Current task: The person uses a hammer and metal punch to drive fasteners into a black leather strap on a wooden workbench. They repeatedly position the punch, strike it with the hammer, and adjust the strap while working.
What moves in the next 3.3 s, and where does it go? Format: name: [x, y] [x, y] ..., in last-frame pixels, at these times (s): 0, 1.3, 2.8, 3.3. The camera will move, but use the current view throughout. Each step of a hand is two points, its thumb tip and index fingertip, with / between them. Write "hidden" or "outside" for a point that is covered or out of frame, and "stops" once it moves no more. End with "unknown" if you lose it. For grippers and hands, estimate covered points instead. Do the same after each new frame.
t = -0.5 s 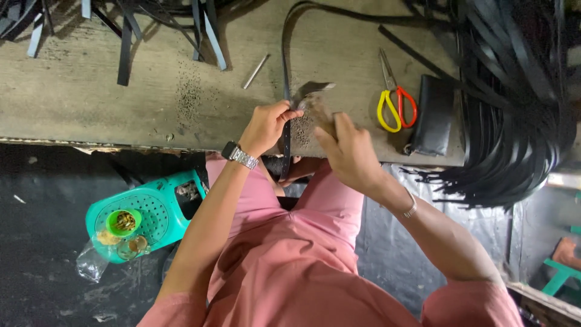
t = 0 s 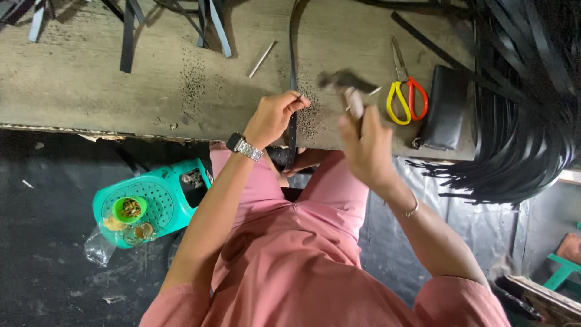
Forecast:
wooden-handled hammer: [352, 95] [365, 74] [365, 74] [362, 55]
thin metal punch: [300, 98] [284, 78] [296, 86] [296, 84]
left hand: [305, 106]/[303, 111] [286, 71]/[289, 73] [300, 88]/[300, 93] [297, 88]/[300, 96]
right hand: [341, 121]/[355, 125] [288, 122]/[297, 87] [358, 96]/[374, 77] [362, 84]/[373, 87]

